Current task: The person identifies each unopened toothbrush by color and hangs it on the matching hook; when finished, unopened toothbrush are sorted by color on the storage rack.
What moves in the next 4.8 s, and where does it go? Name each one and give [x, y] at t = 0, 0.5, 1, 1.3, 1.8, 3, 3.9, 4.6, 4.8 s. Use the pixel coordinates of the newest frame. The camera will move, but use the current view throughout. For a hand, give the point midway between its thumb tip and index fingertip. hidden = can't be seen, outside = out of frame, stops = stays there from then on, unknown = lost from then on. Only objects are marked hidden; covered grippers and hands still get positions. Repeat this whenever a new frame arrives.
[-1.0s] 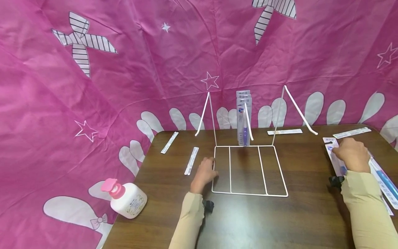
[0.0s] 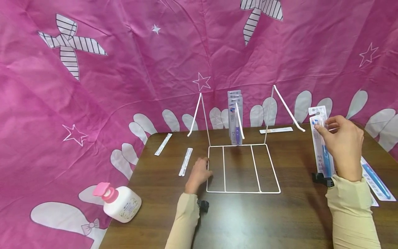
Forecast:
blue toothbrush in blister pack: [322, 143] [321, 139] [321, 141] [316, 150] [303, 161] [293, 143] [284, 128] [279, 120] [278, 118]
right hand: [322, 124] [324, 122] [334, 125] [328, 134] [307, 143] [297, 129] [289, 114] [282, 107] [280, 105]

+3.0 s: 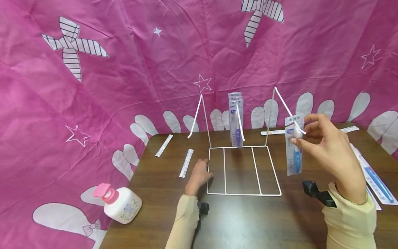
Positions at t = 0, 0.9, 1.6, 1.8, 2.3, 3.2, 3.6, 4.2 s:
blue toothbrush in blister pack: [294, 145] [285, 130] [280, 122] [279, 120] [277, 114] [271, 112] stops
right hand: [298, 131] [289, 116] [283, 109] [281, 107] [277, 101] [275, 100] [278, 108] [307, 133]

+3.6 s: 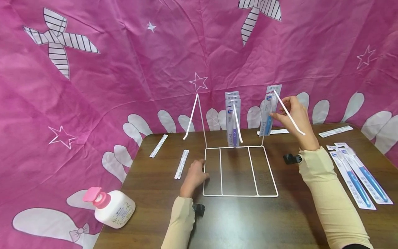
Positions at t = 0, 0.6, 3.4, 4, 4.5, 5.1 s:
blue toothbrush in blister pack: [349, 177] [349, 177] hidden [341, 177] [340, 174] [320, 183]
right hand: [276, 108] [303, 134] unknown

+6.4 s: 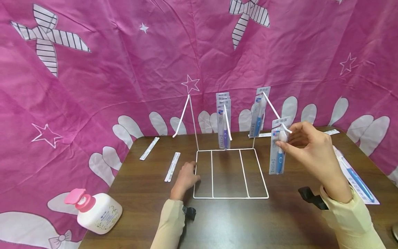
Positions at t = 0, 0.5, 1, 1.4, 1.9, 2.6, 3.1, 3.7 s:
blue toothbrush in blister pack: [279, 146] [273, 134] [268, 125] [266, 120] [265, 117] [262, 117] stops
right hand: [284, 140] [278, 127] [271, 117] [270, 112] [267, 106] [265, 107] [277, 117] [307, 134]

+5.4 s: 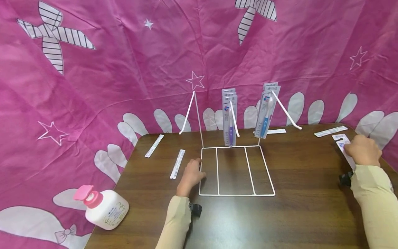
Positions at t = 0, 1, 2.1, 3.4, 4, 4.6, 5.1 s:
blue toothbrush in blister pack: hidden [339, 140] [340, 136] [300, 136] [288, 127] hidden [265, 110]

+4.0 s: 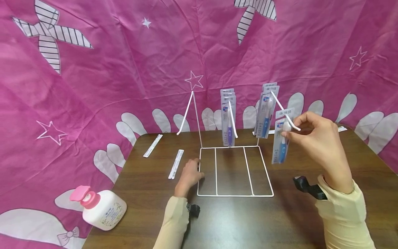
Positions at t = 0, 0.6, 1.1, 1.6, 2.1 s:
blue toothbrush in blister pack: [282, 137] [276, 126] [272, 117] [269, 117] [267, 117]
right hand: [288, 131] [282, 119] [276, 112] [274, 109] [273, 110]

